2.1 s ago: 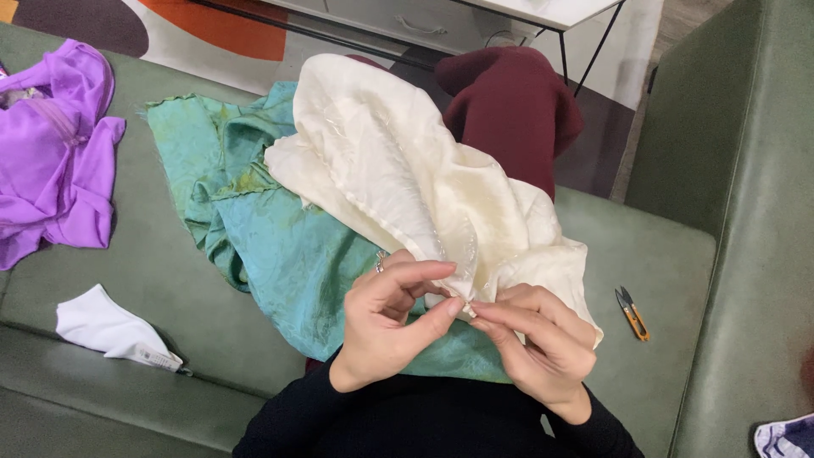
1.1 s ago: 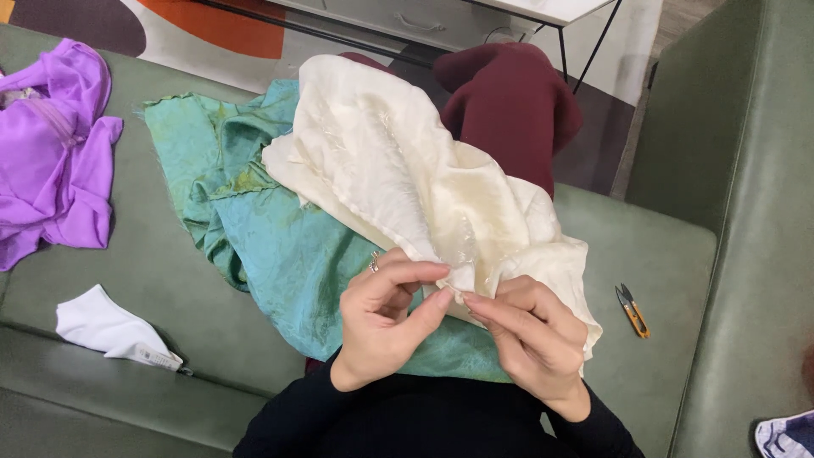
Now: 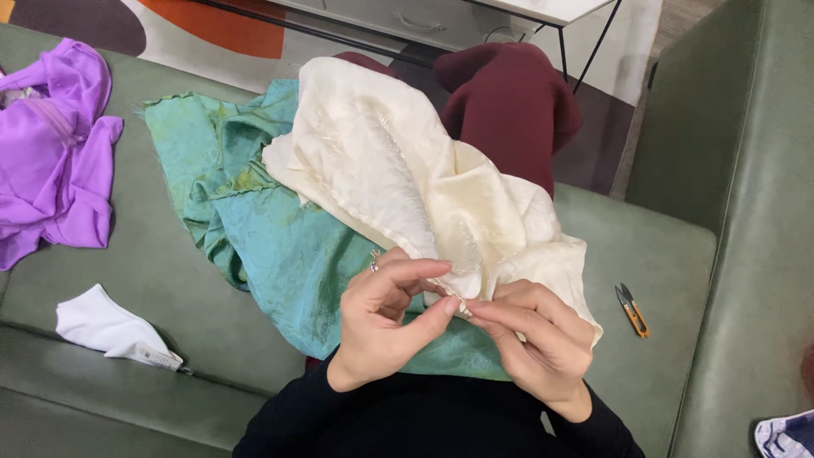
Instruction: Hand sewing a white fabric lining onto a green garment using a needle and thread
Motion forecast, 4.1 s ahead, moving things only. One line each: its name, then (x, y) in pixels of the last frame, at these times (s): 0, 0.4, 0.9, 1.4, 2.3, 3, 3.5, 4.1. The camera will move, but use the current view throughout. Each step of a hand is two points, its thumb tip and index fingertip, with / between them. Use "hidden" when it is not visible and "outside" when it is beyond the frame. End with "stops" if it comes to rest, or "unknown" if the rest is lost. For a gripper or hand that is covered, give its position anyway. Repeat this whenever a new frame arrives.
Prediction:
white fabric lining: (425, 201) (426, 202) (426, 202) (425, 205) (424, 218) (414, 218) (436, 237) (440, 244)
sewing needle with white thread: (464, 304) (465, 304) (468, 308) (469, 307) (466, 303) (493, 291) (654, 265) outside
left hand: (458, 303)/(445, 267) (457, 303)/(444, 266) (460, 307)/(449, 269) (456, 308)/(442, 269) (457, 298)/(470, 265) (488, 311)/(500, 263) (489, 324)/(491, 324) (482, 312)/(468, 328)
right hand: (474, 313)/(478, 302) (481, 310)/(479, 304) (474, 310)/(480, 304) (472, 312)/(481, 306) (487, 309)/(477, 300) (504, 292)/(502, 294) (678, 240)/(670, 259) outside

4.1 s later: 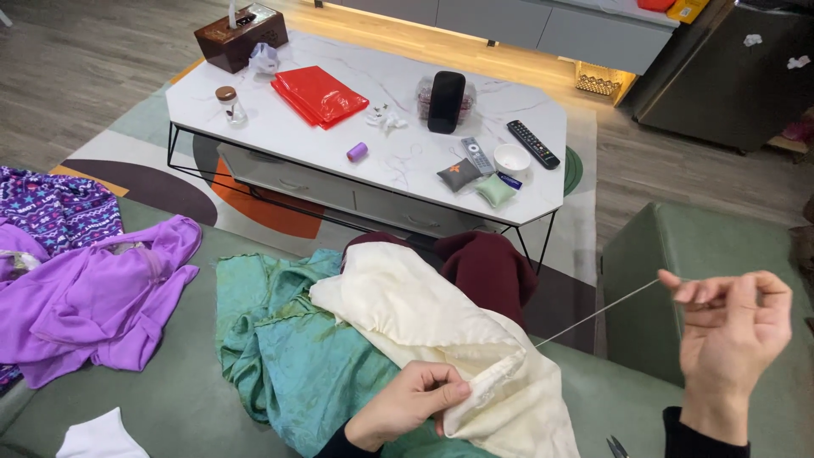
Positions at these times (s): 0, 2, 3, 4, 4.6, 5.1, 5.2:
white fabric lining: (439, 337) (511, 323) (454, 322) (437, 311) stops
sewing needle with white thread: (664, 279) hidden hidden (463, 369) stops
left hand: (469, 387)/(461, 406) (409, 202)/(434, 210) (453, 358)/(454, 337) (454, 371)/(449, 349) stops
right hand: (746, 275)/(747, 279) outside/(722, 447) (553, 457)/outside (476, 382)/(473, 366) stops

